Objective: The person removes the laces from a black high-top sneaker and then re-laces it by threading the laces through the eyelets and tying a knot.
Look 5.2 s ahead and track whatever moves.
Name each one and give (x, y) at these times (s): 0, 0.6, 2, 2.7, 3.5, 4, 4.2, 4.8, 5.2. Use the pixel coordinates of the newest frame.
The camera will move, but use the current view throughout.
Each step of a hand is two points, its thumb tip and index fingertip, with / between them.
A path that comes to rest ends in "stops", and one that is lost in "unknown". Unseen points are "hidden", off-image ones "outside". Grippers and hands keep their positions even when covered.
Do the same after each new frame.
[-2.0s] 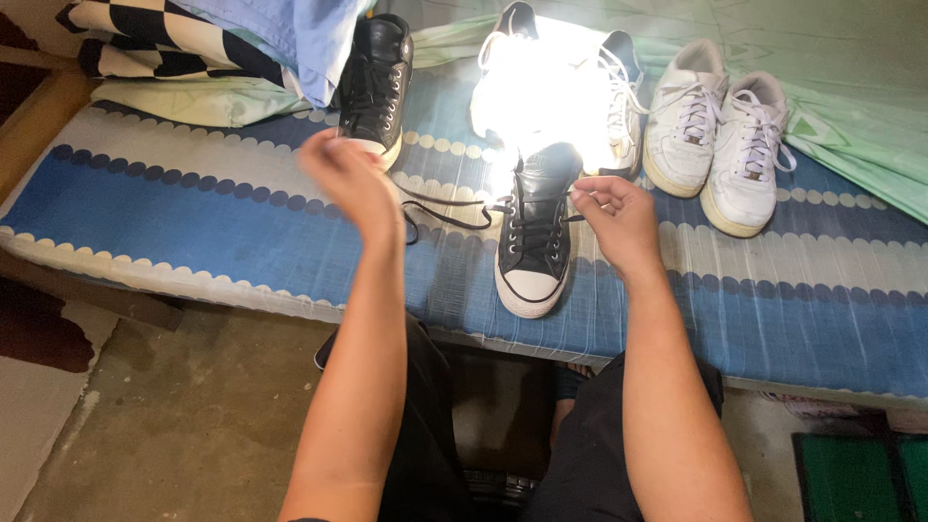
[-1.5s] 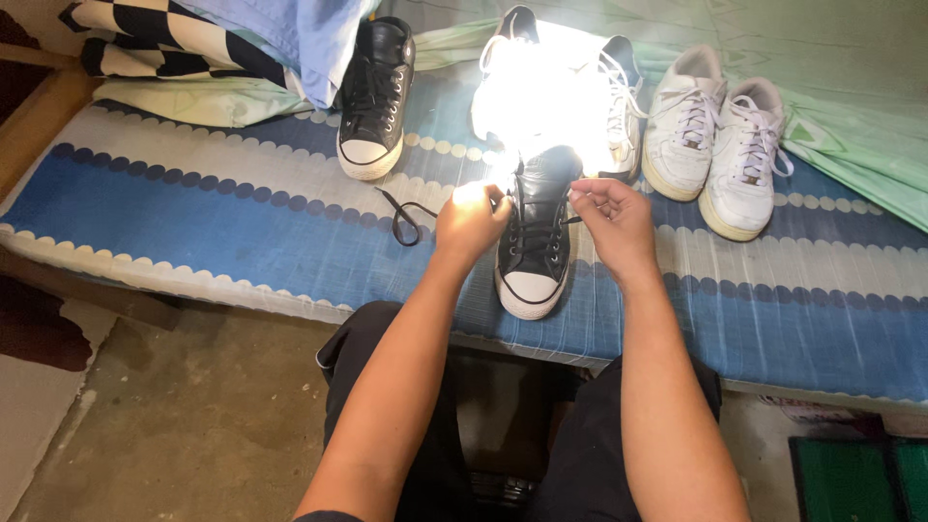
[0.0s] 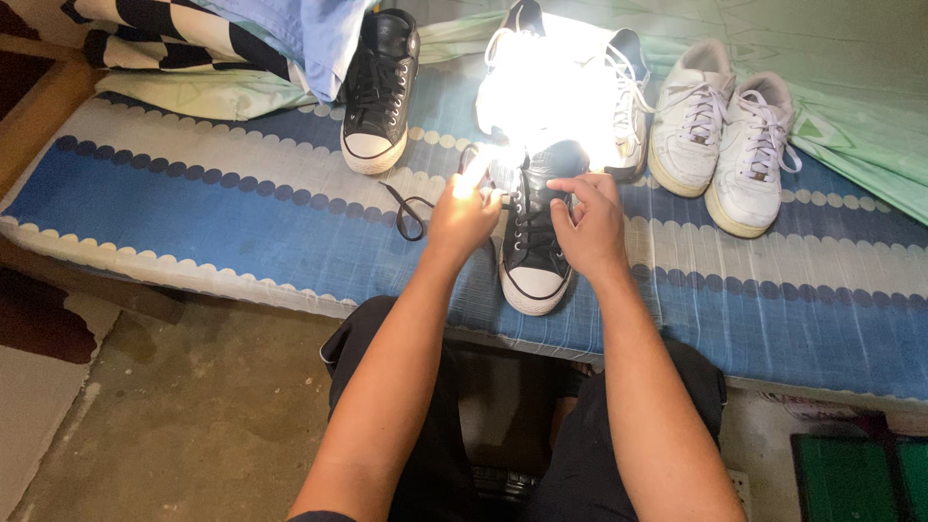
black shoelace: (508, 206) (509, 205) (524, 198) (556, 204) (563, 168) (589, 199) (588, 209) (572, 176) (571, 176)
left hand: (498, 192)/(487, 150) (492, 189)/(487, 188) (522, 176)/(510, 161) (550, 186)/(551, 180) (515, 167)/(516, 167) (540, 189)/(544, 196) (545, 202)/(554, 205) (520, 168)/(532, 172) (520, 169)/(531, 172)
right hand: (554, 203)/(551, 183) (581, 202)/(570, 189) (555, 208)/(555, 188) (566, 187)/(559, 175) (717, 157)/(697, 154) (708, 159)/(681, 154) (699, 158)/(672, 156) (719, 161)/(678, 155) (719, 162)/(678, 155)

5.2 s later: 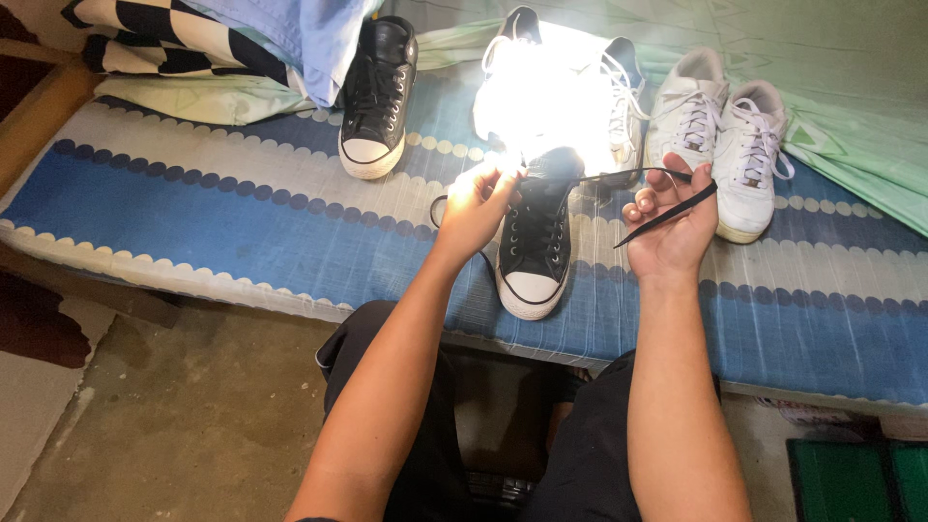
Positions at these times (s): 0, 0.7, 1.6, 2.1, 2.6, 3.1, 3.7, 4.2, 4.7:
black shoelace: (566, 181) (574, 199) (553, 181) (540, 165) (524, 208) (535, 219) (522, 213) (552, 206) (552, 208)
left hand: (515, 173)/(525, 177) (534, 191)/(532, 193) (525, 187)/(531, 183) (489, 167)/(490, 168) (495, 181)/(505, 151) (534, 206)/(524, 209) (489, 167)/(488, 165) (552, 196)/(546, 198) (545, 193)/(544, 187)
right hand: (711, 168)/(671, 161) (709, 168)/(665, 160) (656, 172)/(631, 173) (683, 169)/(670, 166) (584, 213)/(574, 191) (569, 214)/(562, 201) (576, 201)/(579, 195) (563, 201)/(562, 196) (566, 197)/(563, 191)

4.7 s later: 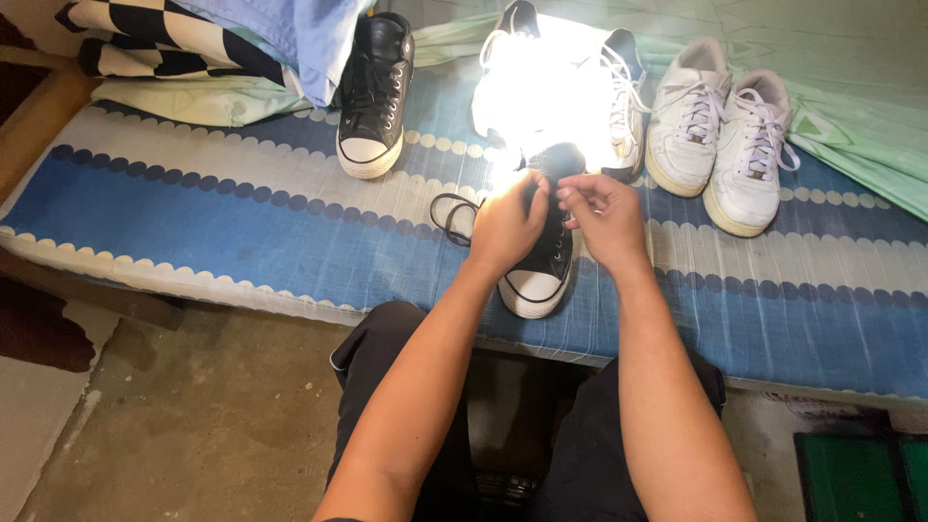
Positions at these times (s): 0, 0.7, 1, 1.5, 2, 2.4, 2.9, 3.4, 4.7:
left hand: (544, 188)/(543, 182) (552, 202)/(551, 202) (550, 204)/(550, 205) (551, 203)/(547, 207) (549, 203)/(550, 209) (554, 207)/(550, 196) (500, 164)/(494, 144) (500, 160)/(493, 138) (529, 200)/(533, 159)
right hand: (566, 192)/(562, 186) (573, 192)/(573, 189) (573, 193)/(571, 188) (573, 193)/(571, 188) (570, 195)/(570, 190) (575, 208)/(572, 209) (629, 191)/(629, 185) (743, 196)/(734, 188) (708, 178)/(710, 175)

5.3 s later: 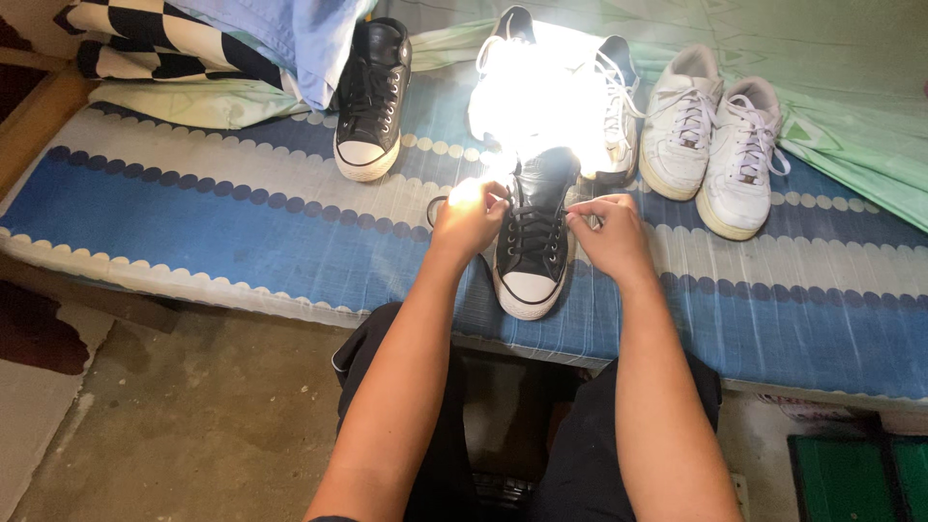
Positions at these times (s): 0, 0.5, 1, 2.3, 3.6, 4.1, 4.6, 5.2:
black shoelace: (538, 215) (538, 212) (539, 215) (573, 205) (570, 185) (554, 182) (586, 228) (550, 216)
left hand: (504, 206)/(501, 196) (493, 198)/(491, 193) (493, 191)/(486, 187) (567, 210)/(580, 196) (551, 200)/(555, 194) (466, 158)/(473, 158) (528, 208)/(537, 205) (531, 198)/(507, 191)
right hand: (570, 218)/(574, 209) (588, 209)/(593, 210) (607, 204)/(600, 202) (603, 210)/(596, 198) (646, 188)/(650, 177) (686, 184)/(685, 175) (754, 175)/(760, 159) (576, 188)/(572, 178)

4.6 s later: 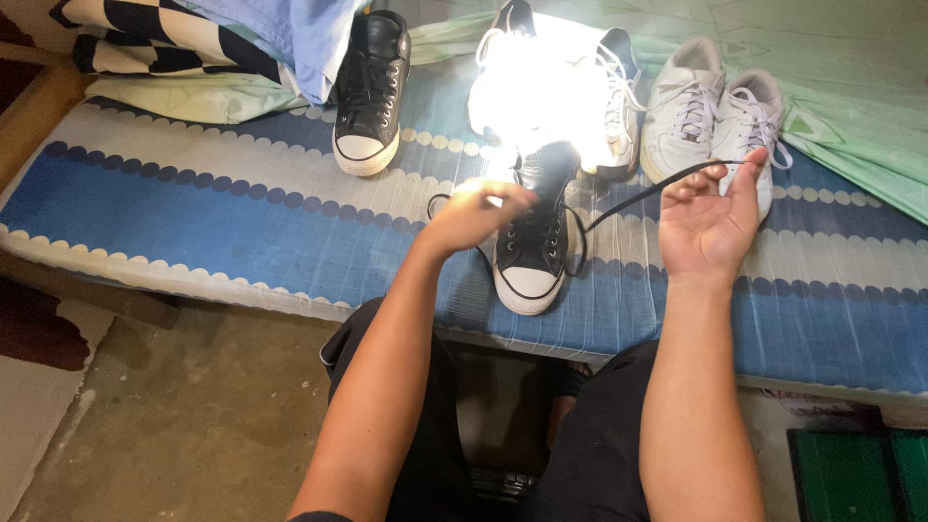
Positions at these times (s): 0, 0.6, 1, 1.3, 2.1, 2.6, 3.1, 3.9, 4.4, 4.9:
black shoelace: (583, 225) (547, 212) (523, 206) (521, 203) (509, 202) (472, 183) (514, 202) (506, 197) (518, 188) (520, 203)
left hand: (525, 205)/(533, 202) (527, 195)/(504, 188) (513, 194)/(502, 193) (514, 195)/(505, 196) (493, 184)/(491, 173) (297, 160)/(294, 163) (494, 185)/(485, 180) (475, 188)/(462, 171) (514, 184)/(491, 164) (512, 165)/(546, 185)
right hand: (751, 170)/(757, 154) (572, 185)/(568, 175) (532, 190)/(536, 185) (526, 191)/(535, 188) (524, 200)/(524, 190) (554, 182)/(553, 165) (571, 180)/(573, 163) (555, 195)/(564, 166) (545, 194)/(543, 192) (510, 228)/(506, 224)

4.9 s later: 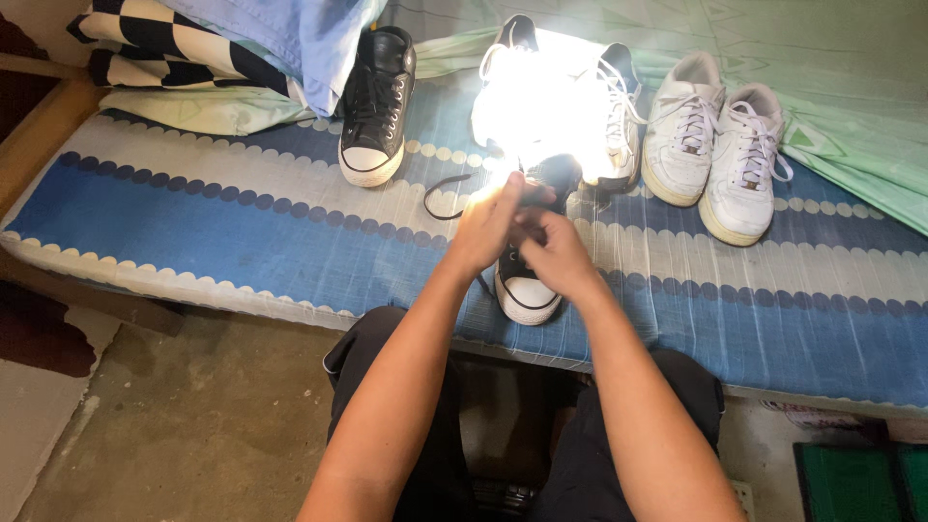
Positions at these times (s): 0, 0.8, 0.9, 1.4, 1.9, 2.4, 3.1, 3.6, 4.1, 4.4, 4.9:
black shoelace: (522, 210) (539, 177) (541, 176) (555, 169) (551, 203) (541, 197) (538, 197) (546, 207) (547, 206) stops
left hand: (514, 173)/(548, 193) (437, 155)/(467, 166) (429, 157)/(453, 167) (450, 165)/(453, 171) (450, 187)/(434, 155) (539, 203)/(542, 193) (524, 189)/(526, 180) (548, 204)/(556, 192) (547, 203)/(552, 201) (546, 209)/(556, 197) (511, 165)/(514, 147)
right hand: (513, 234)/(509, 230) (670, 180)/(665, 169) (684, 178)/(681, 166) (717, 188)/(714, 141) (659, 171)/(646, 159) (552, 199)/(549, 189) (561, 188)/(573, 188) (572, 193)/(574, 187) (571, 192)/(574, 184) (570, 206)/(572, 186) (617, 199)/(621, 181)

